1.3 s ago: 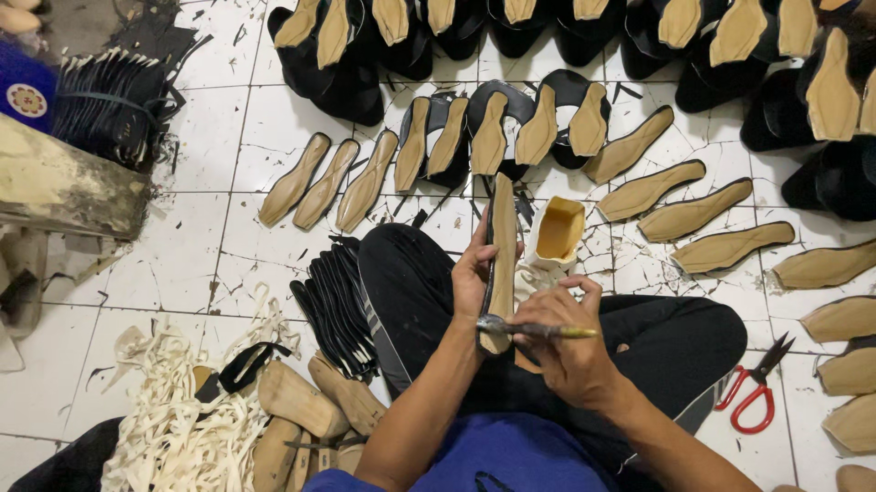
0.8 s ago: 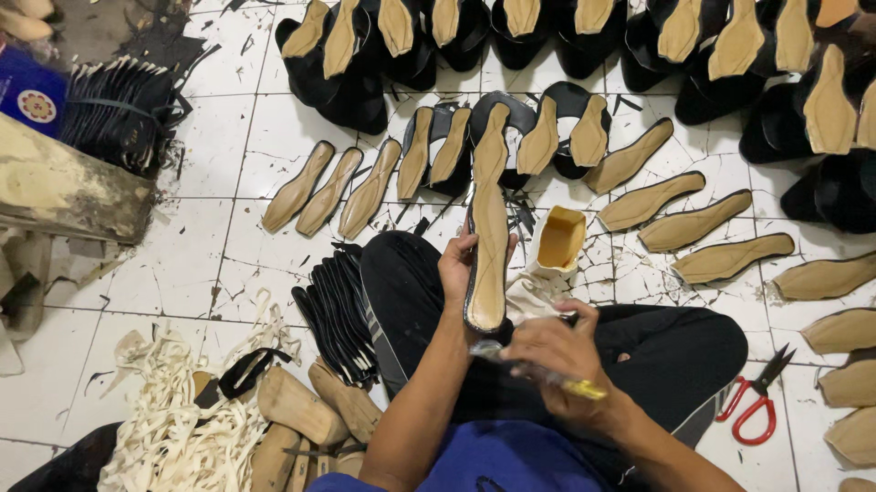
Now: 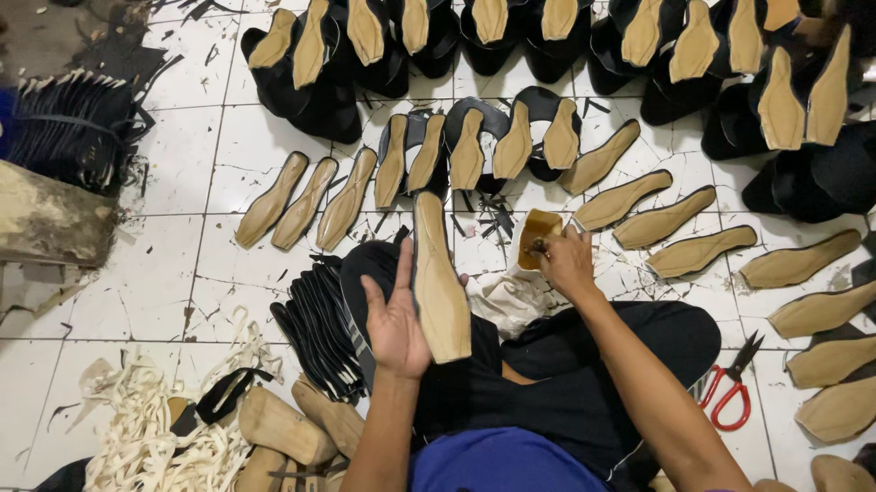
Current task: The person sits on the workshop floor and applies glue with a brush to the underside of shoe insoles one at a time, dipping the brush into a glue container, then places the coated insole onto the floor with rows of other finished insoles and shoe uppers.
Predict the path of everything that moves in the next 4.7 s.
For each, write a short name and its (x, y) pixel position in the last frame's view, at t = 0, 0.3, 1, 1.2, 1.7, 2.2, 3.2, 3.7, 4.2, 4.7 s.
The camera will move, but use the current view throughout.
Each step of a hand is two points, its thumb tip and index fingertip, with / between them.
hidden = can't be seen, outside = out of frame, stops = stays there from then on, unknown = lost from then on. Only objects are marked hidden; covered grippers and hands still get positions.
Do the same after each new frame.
glue brush with yellow-tipped handle: (550, 245) (573, 252) (576, 217) (542, 267) (511, 359) (514, 343) (568, 257) (654, 268) (706, 324) (709, 343)
tan insole with black edging: (439, 279) (447, 281) (497, 297) (496, 284) (479, 276) (481, 269) (512, 288) (612, 299) (750, 206) outside
left hand: (364, 280)/(408, 241) (415, 289)/(425, 245) (458, 293)/(494, 252) (443, 266)/(494, 239) (451, 260)/(479, 229) (451, 263)/(497, 242) (471, 274)/(506, 253) (522, 310)/(544, 307) (634, 250)/(635, 230) (803, 208)/(806, 201)
right hand: (538, 253)/(545, 250) (555, 260)/(564, 255) (551, 226)/(546, 215) (518, 281)/(514, 268) (492, 369)/(485, 355) (503, 333)/(497, 320) (553, 269)/(552, 253) (653, 273)/(642, 270) (718, 331)/(711, 319) (715, 344)/(708, 339)

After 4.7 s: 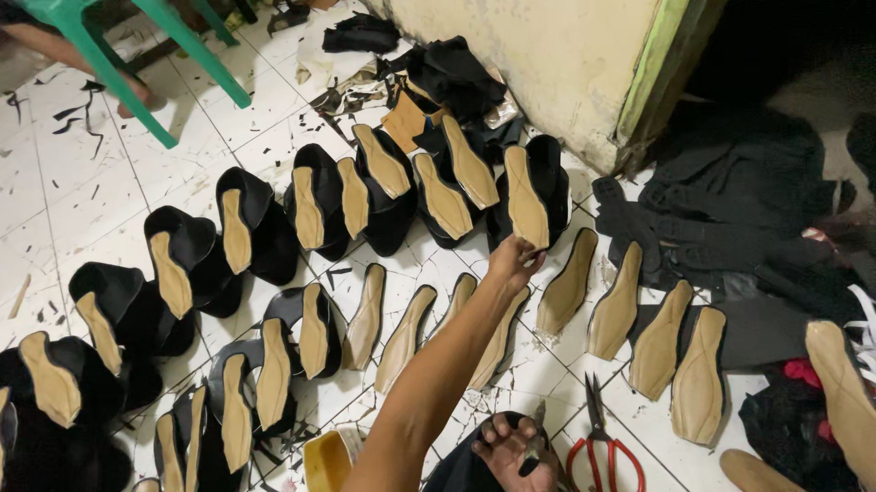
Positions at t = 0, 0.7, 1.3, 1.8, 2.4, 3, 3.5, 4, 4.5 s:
glue brush with yellow-tipped handle: (534, 440) (527, 430) (524, 432) (524, 428) (499, 401) (440, 409) (441, 410) (443, 410) (433, 418)
left hand: (528, 240)/(527, 232) (542, 238)/(529, 240) (540, 236)/(520, 223) (525, 247)/(515, 228) outside outside outside outside outside
right hand: (540, 435)/(530, 437) (535, 428)/(521, 426) (530, 434)/(516, 426) (530, 428)/(517, 423) (508, 405)/(496, 399) (440, 403)/(437, 406) (441, 404)/(434, 408) (444, 406)/(437, 407) (431, 412)/(425, 414)

